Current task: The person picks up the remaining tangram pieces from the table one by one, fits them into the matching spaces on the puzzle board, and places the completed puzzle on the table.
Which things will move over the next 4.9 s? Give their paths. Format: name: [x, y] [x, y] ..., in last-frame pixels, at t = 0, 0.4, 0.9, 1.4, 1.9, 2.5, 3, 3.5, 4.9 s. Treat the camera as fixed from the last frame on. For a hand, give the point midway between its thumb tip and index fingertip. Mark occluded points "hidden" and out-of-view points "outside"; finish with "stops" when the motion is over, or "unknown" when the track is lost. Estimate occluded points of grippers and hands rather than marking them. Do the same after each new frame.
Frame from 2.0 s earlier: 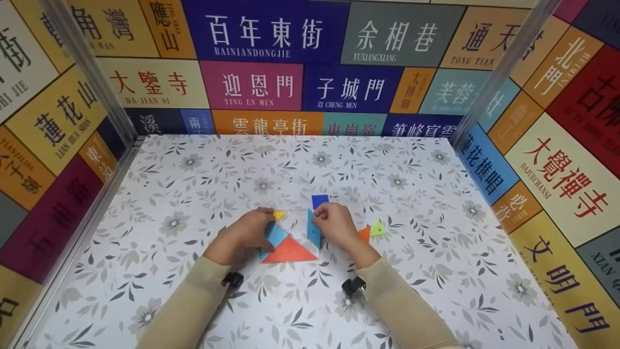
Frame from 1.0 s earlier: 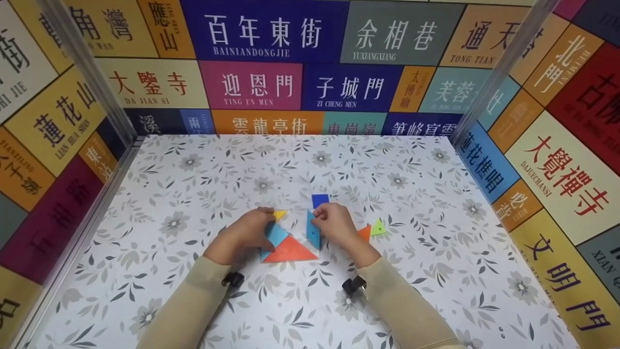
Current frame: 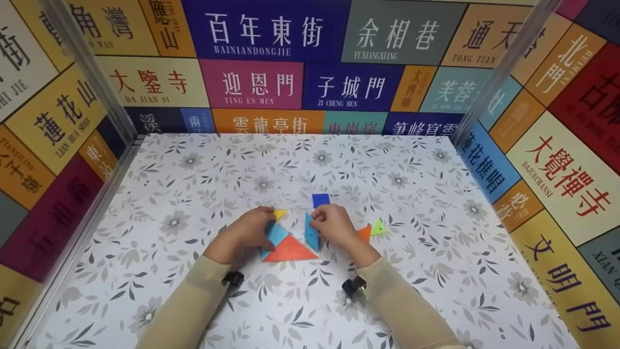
right hand: [317, 217] [316, 219] [315, 220] [314, 220] [312, 221] [313, 224] [314, 224] [315, 224] [313, 232]

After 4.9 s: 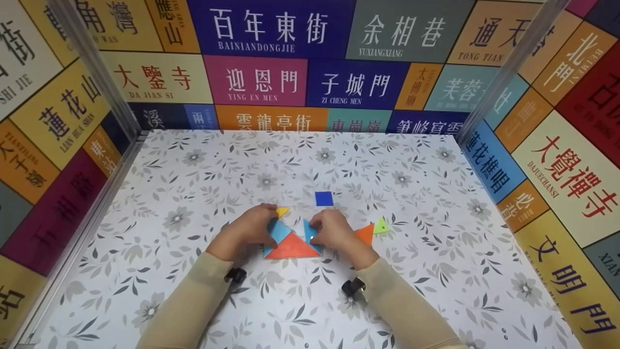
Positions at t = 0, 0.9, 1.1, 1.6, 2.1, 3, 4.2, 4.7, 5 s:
right hand: [316, 229] [313, 230] [313, 230] [315, 233] [318, 236] [318, 235] [333, 197] [333, 188] [331, 191]

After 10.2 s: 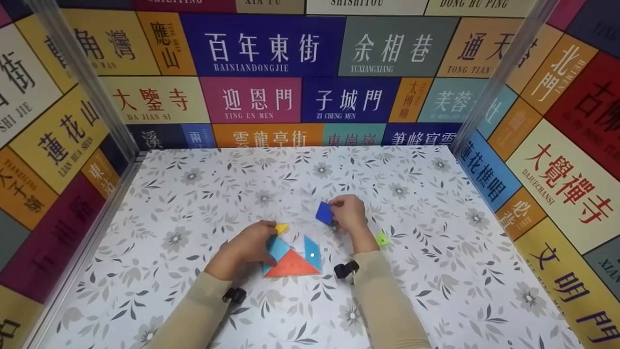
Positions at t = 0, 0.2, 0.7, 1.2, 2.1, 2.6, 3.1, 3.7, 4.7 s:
dark blue square tangram piece: [325, 213] [325, 212] [320, 211] [318, 210] [307, 216] [304, 218] [300, 223] [297, 226] [293, 231]
right hand: [337, 201] [336, 201] [334, 200] [331, 200] [319, 205] [317, 208] [315, 213] [310, 217] [308, 224]

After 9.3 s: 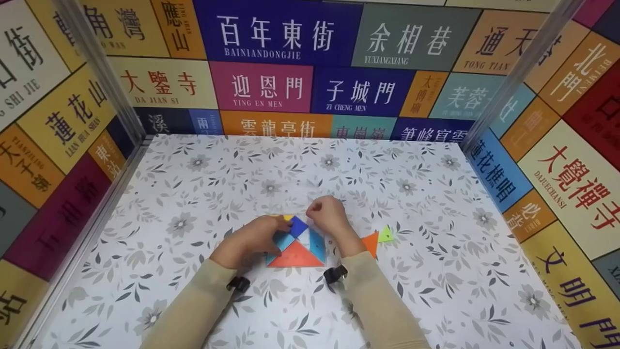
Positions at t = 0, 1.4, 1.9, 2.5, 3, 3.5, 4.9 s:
small lime green triangle tangram piece: [386, 235] [386, 235] [386, 235] [384, 237] [384, 235] [385, 228] [385, 222]
right hand: [316, 209] [371, 211] [387, 216] [390, 223] stops

